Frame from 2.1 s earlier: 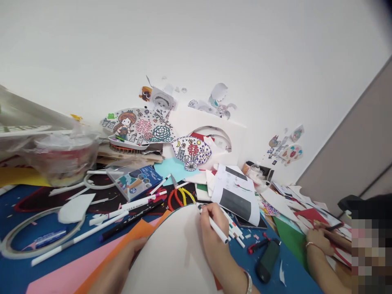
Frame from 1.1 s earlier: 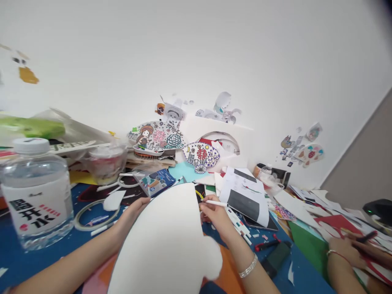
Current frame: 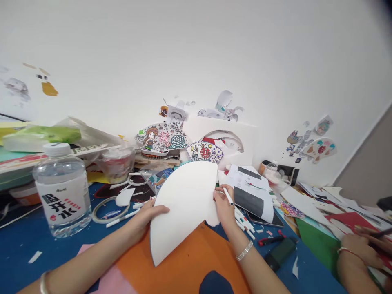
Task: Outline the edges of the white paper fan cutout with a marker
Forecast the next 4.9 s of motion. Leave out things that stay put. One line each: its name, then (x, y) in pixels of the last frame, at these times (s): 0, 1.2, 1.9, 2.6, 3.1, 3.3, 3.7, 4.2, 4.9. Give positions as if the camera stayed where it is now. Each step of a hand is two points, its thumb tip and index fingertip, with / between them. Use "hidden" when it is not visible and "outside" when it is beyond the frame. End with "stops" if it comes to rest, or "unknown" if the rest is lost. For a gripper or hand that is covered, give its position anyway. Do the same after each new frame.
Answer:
white paper fan cutout: (184, 203) (171, 188) stops
white marker with dark blue band: (227, 195) (193, 248) (192, 249) (190, 252) (192, 249) (192, 251) (193, 246) stops
left hand: (171, 210)/(172, 201) (165, 200)/(162, 189) (166, 199)/(162, 189) (166, 199)/(163, 191) (166, 199)/(163, 190) (166, 199)/(163, 192) (166, 199)/(163, 191) stops
right hand: (215, 191)/(221, 187) (183, 245)/(181, 245) (182, 241)/(180, 249) (181, 243)/(179, 250) (182, 242)/(181, 248) (181, 243)/(180, 249) (184, 238)/(182, 245) (183, 240)/(180, 246) (186, 236)/(183, 242)

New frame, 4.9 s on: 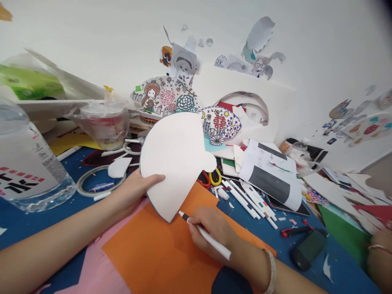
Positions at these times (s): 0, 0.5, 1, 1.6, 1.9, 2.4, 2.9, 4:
white marker with dark blue band: (205, 234) (204, 233) (204, 234) (205, 230) (206, 227) (207, 225) (208, 224) (209, 220)
right hand: (193, 224)/(190, 231) (192, 224)/(189, 232) (194, 223)/(191, 229) (194, 221)/(192, 227) (196, 219)/(194, 226) (195, 216)/(196, 224) (195, 215)/(195, 220) (195, 213)/(196, 218)

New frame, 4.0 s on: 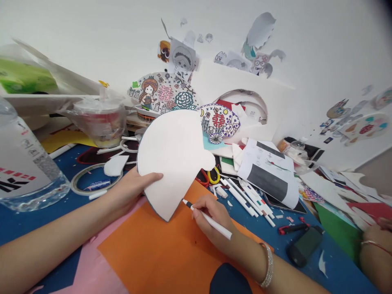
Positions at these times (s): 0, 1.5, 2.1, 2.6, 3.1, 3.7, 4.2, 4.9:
white marker with dark blue band: (208, 218) (208, 215) (209, 213) (210, 212) stops
right hand: (194, 211)/(194, 216) (196, 207)/(197, 212) (198, 206)/(198, 210) (197, 204)/(199, 207) (198, 202)/(199, 205) (199, 199)/(199, 203) (198, 201)/(198, 205) (198, 203)/(198, 204)

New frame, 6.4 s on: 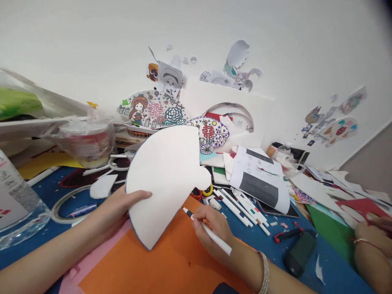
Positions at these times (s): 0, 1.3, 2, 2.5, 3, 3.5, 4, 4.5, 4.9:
white marker with dark blue band: (207, 230) (213, 216) (206, 226) (207, 224) (207, 224) (207, 224) (207, 222) (209, 219) (209, 219)
right hand: (196, 220)/(193, 223) (202, 209)/(201, 214) (195, 220)/(194, 224) (196, 219)/(195, 222) (196, 218)/(195, 222) (196, 217)/(195, 219) (196, 216)/(195, 219) (198, 213)/(197, 216) (198, 212)/(197, 215)

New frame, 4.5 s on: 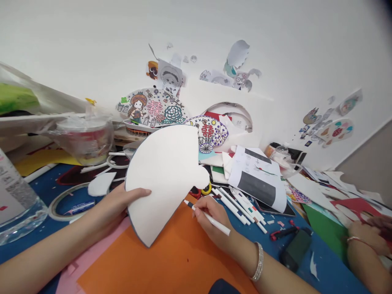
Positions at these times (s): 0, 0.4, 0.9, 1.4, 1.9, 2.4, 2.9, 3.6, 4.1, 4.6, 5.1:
white marker with dark blue band: (208, 217) (208, 217) (206, 218) (208, 215) (209, 213) (213, 210) (220, 213) (218, 214) (214, 219) stops
right hand: (196, 211)/(196, 214) (196, 210)/(196, 212) (196, 212)/(195, 216) (197, 209)/(197, 212) (198, 207)/(197, 211) (202, 201)/(202, 208) (209, 202)/(205, 204) (209, 201)/(200, 204) (203, 210)/(196, 210) (202, 210)/(196, 211) (202, 210)/(199, 212)

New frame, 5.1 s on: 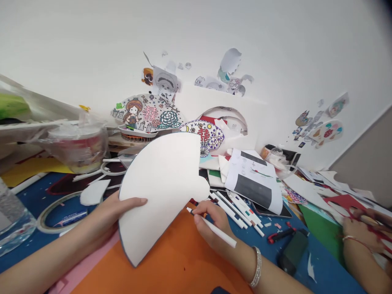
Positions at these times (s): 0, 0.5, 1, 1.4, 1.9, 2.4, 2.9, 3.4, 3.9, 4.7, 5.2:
right hand: (198, 216)/(195, 218) (196, 218)/(195, 221) (195, 219)/(194, 225) (194, 220)/(193, 226) (196, 218)/(194, 224) (197, 216)/(195, 222) (197, 217)/(196, 222) (197, 216)/(196, 221) (198, 213)/(196, 218) stops

